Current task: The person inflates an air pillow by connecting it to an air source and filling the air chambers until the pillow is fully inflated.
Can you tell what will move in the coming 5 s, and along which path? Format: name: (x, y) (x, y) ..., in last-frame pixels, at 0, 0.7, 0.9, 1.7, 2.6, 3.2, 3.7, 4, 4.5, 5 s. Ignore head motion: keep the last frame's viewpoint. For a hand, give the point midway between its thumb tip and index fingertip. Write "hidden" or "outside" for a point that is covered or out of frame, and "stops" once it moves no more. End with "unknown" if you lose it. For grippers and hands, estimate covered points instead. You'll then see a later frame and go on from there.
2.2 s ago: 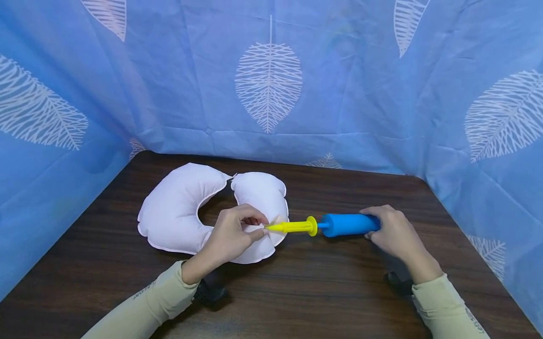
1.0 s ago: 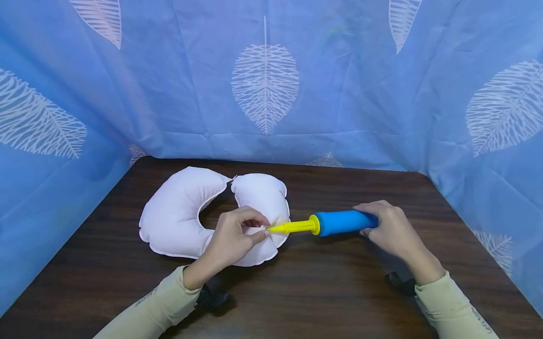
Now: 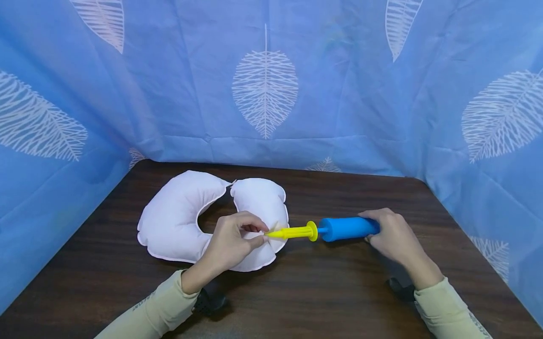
blue hand pump with yellow nozzle: (333, 230) (361, 227) (363, 227) (325, 231) (328, 237) stops
left hand: (272, 234) (271, 233) (270, 232) (274, 237) (276, 244) (275, 245) stops
right hand: (371, 225) (399, 223) (400, 223) (333, 232) (323, 241) stops

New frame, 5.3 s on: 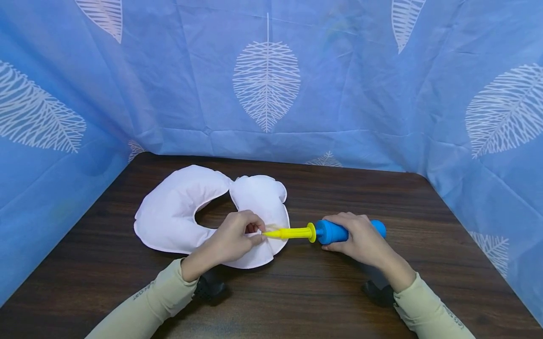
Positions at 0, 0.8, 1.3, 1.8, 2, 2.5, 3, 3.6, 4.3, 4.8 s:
blue hand pump with yellow nozzle: (332, 232) (334, 235) (335, 234) (379, 223) (380, 227) (416, 230) (422, 234) (421, 239) stops
left hand: (270, 238) (276, 241) (277, 244) (259, 230) (265, 232) (265, 235) stops
right hand: (327, 235) (314, 240) (316, 241) (357, 221) (361, 222) (394, 219) (402, 217) (382, 202) (311, 215) (290, 219)

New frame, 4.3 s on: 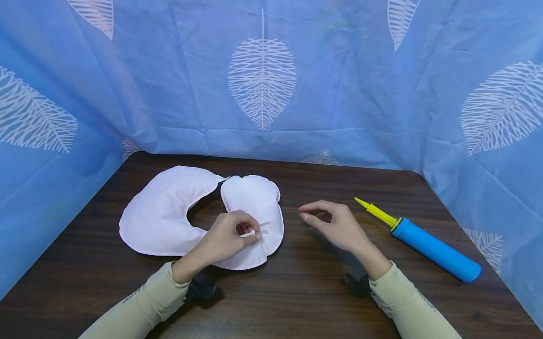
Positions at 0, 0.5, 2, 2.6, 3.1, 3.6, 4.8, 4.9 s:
right hand: (308, 213) (287, 218) (277, 232) (273, 233) (273, 233) (271, 237) stops

